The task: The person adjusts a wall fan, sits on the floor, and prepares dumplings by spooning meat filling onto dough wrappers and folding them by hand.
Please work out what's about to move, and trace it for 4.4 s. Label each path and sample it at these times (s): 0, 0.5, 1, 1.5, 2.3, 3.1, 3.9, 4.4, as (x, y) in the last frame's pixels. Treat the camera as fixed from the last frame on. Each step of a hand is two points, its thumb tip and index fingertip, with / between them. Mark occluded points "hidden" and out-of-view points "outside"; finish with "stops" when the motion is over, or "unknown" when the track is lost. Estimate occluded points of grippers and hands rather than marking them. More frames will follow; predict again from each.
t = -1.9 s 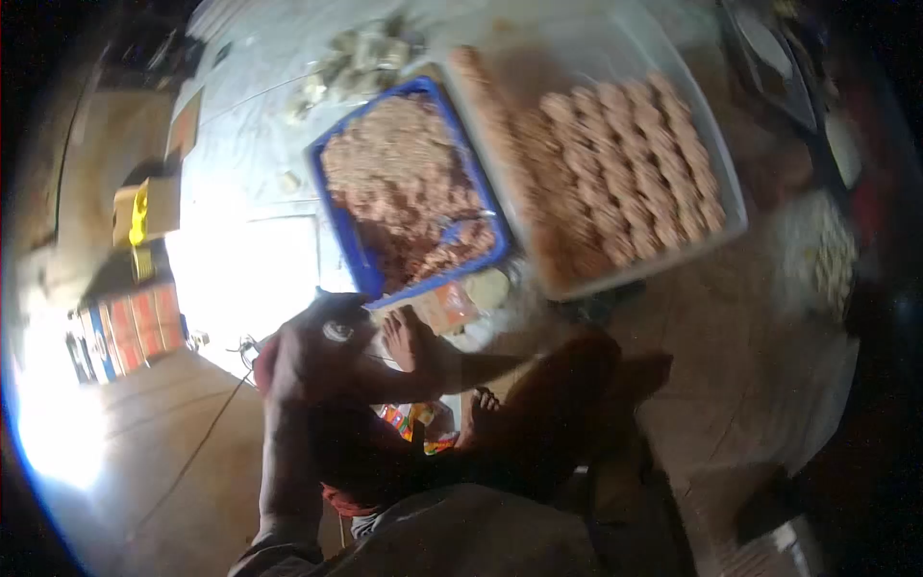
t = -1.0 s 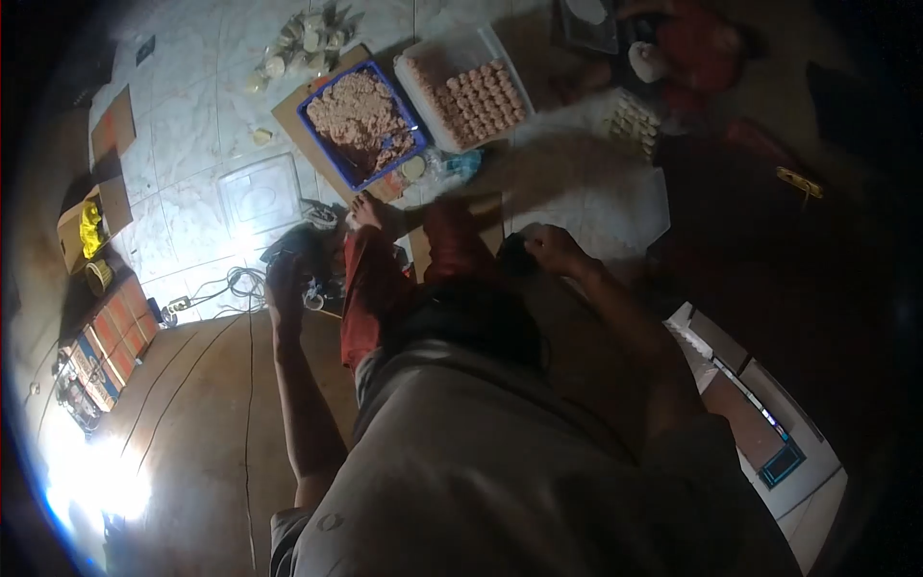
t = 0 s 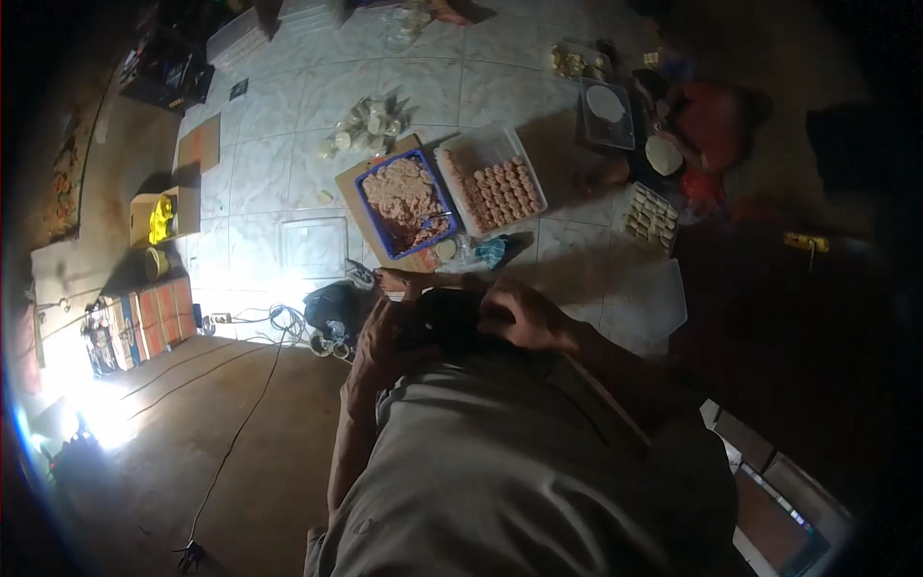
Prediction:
left hand: (431, 345)/(409, 312) (329, 313)/(316, 272) (309, 281)/(310, 255) (299, 287)/(313, 259) (228, 276)/(248, 261) (133, 238)/(146, 233) unknown
right hand: (484, 323)/(490, 313) (410, 311)/(425, 292) (377, 270)/(387, 265) (341, 273)/(354, 272) (244, 249)/(252, 239) (137, 185)/(137, 185) (65, 432)/(68, 435) unknown

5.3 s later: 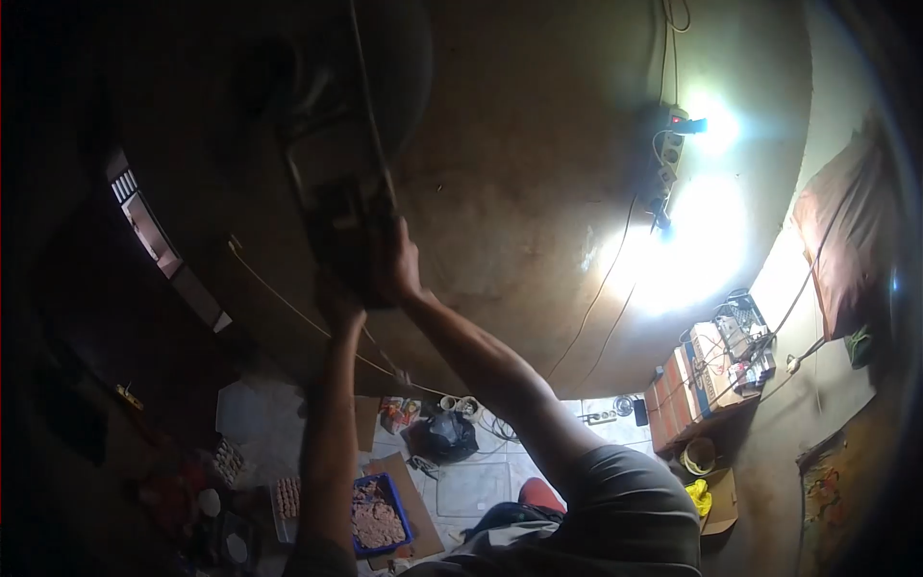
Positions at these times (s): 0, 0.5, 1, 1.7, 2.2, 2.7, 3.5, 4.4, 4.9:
black wall fan: (329, 123) (446, 281) (471, 304) (464, 295) (465, 287) (461, 280) (446, 279) stops
left hand: (353, 270)/(337, 260) (444, 350)/(441, 346) (454, 344)/(450, 341) (454, 334)/(448, 331) (457, 328)/(447, 323) (451, 325)/(444, 319) outside outside (321, 475)/(336, 476)
right hand: (374, 227)/(384, 219) (476, 332)/(482, 327) (487, 333)/(493, 332) (484, 328)/(489, 327) (483, 317)/(488, 313) (479, 313)/(484, 307) (452, 471)/(462, 472) (349, 388)/(352, 387) (256, 327)/(255, 322)

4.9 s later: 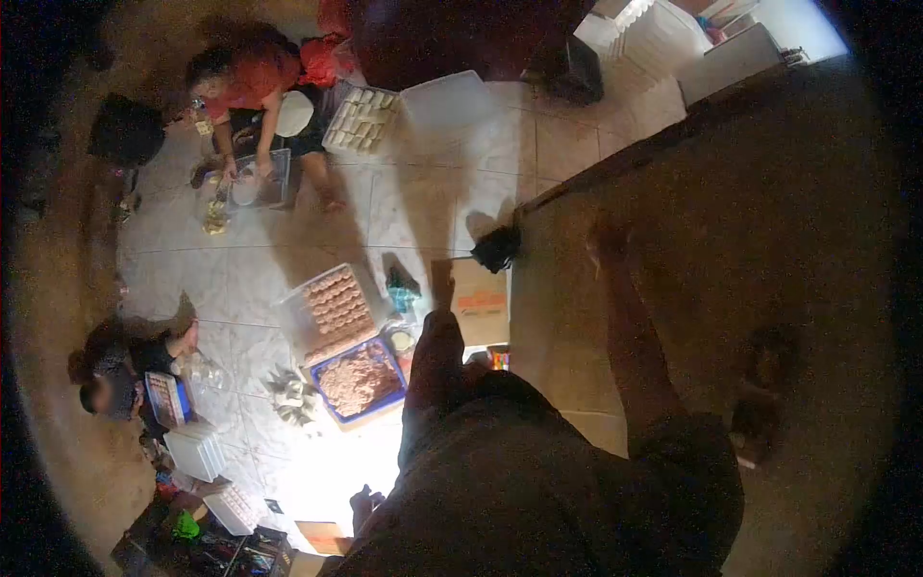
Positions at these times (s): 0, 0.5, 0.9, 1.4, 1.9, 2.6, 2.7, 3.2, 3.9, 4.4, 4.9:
left hand: (363, 479)/(370, 483) (382, 376)/(381, 372) (496, 406)/(494, 405) (508, 376)/(514, 370) (480, 314)/(487, 310) (466, 344)/(468, 350) (465, 345)/(468, 351) (464, 345)/(466, 350) (453, 353)/(453, 361) (422, 401)/(415, 386) (420, 382)/(419, 386)
right hand: (594, 231)/(603, 222) (565, 254)/(569, 253) (495, 201)/(503, 200) (339, 265)/(343, 260) (395, 305)/(394, 301) (444, 330)/(438, 331) (443, 330)/(437, 331) (411, 372)/(409, 367) (411, 318)/(407, 317) (399, 314)/(404, 311) (400, 311)/(401, 308)

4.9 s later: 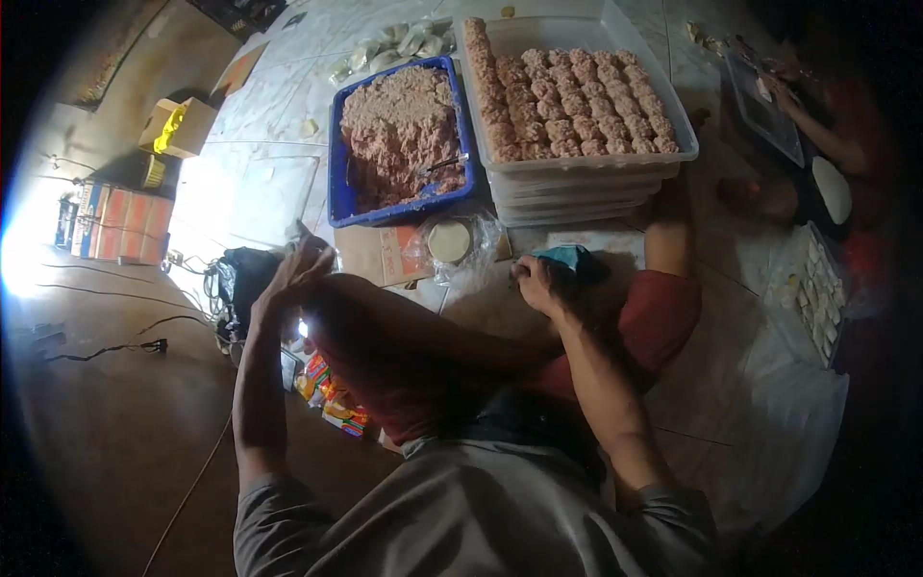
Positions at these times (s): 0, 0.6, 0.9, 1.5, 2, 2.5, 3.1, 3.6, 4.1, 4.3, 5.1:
teal checked cloth: (567, 264) (537, 277) (504, 320) (548, 264) (547, 262) (550, 263) (551, 260) (545, 263) (544, 263) (527, 263) (549, 264)
colorful instant noodle packet: (313, 378) (313, 378) (313, 378) (313, 378) (313, 378) (289, 374) (282, 371) stops
colorful instant noodle packet: (342, 411) (342, 411) (342, 411) (342, 411) (342, 411) (342, 411) (310, 381) (310, 386) (294, 389) (306, 391) (306, 391)
left hand: (326, 253)/(323, 250) (480, 312)/(471, 302) (467, 341)/(455, 334) (292, 326)/(289, 320) (338, 368)/(308, 361) (267, 380)/(292, 396) (326, 373)/(299, 401) (343, 390)/(319, 403) (331, 374)/(320, 370) (362, 381)/(357, 376) (360, 381)/(355, 371)
right hand: (517, 264)/(522, 267) (555, 272)/(551, 251) (525, 313)/(506, 294) (547, 265)/(557, 239) (545, 265)/(555, 241) (547, 264)/(558, 239) (551, 260)/(561, 237) (546, 263)/(557, 241) (555, 269)/(565, 237) (522, 288)/(546, 254) (537, 285)/(555, 248)

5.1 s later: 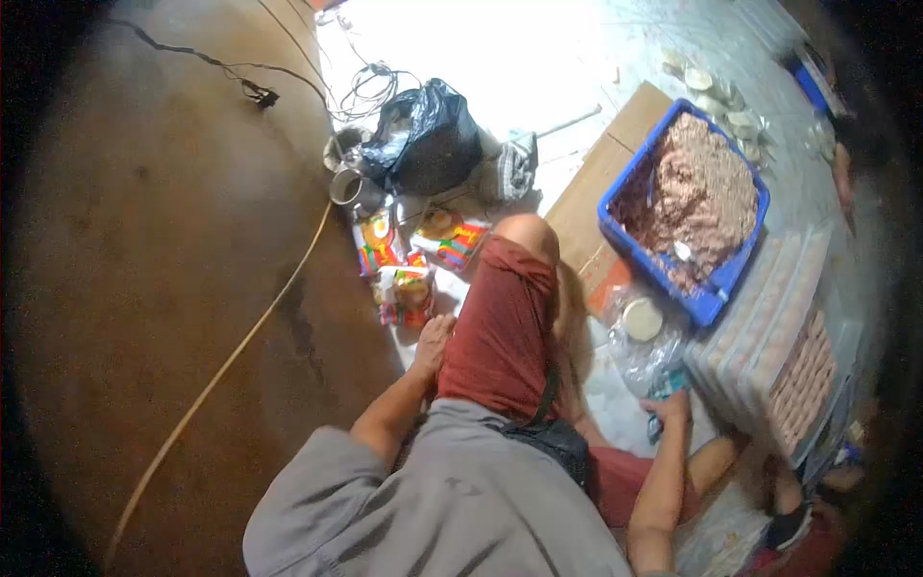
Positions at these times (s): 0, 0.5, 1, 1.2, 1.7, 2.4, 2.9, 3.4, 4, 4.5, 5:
teal checked cloth: (663, 395) (665, 396) (667, 395) (666, 395) (666, 400) (680, 396) (678, 409) stops
colorful instant noodle packet: (376, 244) (384, 234) (413, 281) (413, 281) hidden hidden hidden hidden hidden hidden hidden
small silver digital scale: hidden hidden (369, 217) (373, 222) (387, 230) (592, 296) (584, 264) (586, 261) (592, 269) stops
stack of dough wrappers on clear plastic: (642, 320) (642, 320) (642, 320) (642, 320) (642, 320) (642, 320) (644, 325) (651, 340) (659, 344) (658, 349) (653, 339)
left hand: (455, 335)/(458, 322) (396, 244)/(370, 232) (382, 224)/(360, 229) (384, 229)/(364, 232) (413, 246)/(361, 238) (571, 291)/(621, 267) (572, 264)/(598, 260) (564, 265)/(584, 224) (572, 274)/(576, 240) (573, 258)/(580, 236) (608, 373)/(613, 360)
right hand: (647, 403)/(676, 389) (649, 401)/(671, 393) (650, 398)/(672, 394) (650, 398)/(672, 394) (652, 399)/(681, 388) (657, 398)/(679, 393) (629, 336)/(651, 310) (637, 349)/(665, 328) (646, 373)/(661, 363) (650, 389)/(658, 383) (643, 356)/(669, 340)

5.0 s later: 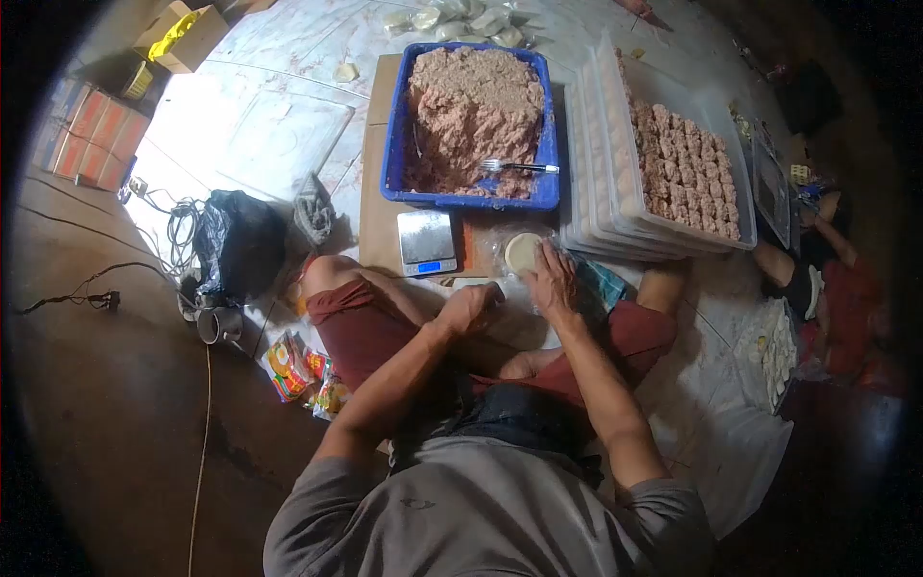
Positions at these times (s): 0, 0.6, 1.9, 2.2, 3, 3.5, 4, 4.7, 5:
round dough wrapper: hidden hidden hidden (511, 283) (521, 248) (524, 249) hidden hidden hidden
metal fork: (519, 166) (519, 166) (519, 166) (519, 166) (519, 166) (519, 166) (519, 166) (519, 166) (501, 165)
left hand: (503, 313)/(500, 299) (435, 281)/(422, 266) (517, 269)/(505, 240) (513, 274)/(513, 261) (498, 251)/(495, 251) (389, 210)/(382, 213) (405, 218)/(401, 209) (380, 204)/(368, 206) (368, 201)/(356, 192)
right hand: (526, 274)/(538, 244) (521, 272)/(531, 243) (539, 267)/(542, 270) (533, 250)/(538, 251) (534, 254)/(540, 243) (521, 230)/(522, 240) (450, 265)/(464, 246) (527, 190)/(528, 192) (511, 157)/(514, 157)

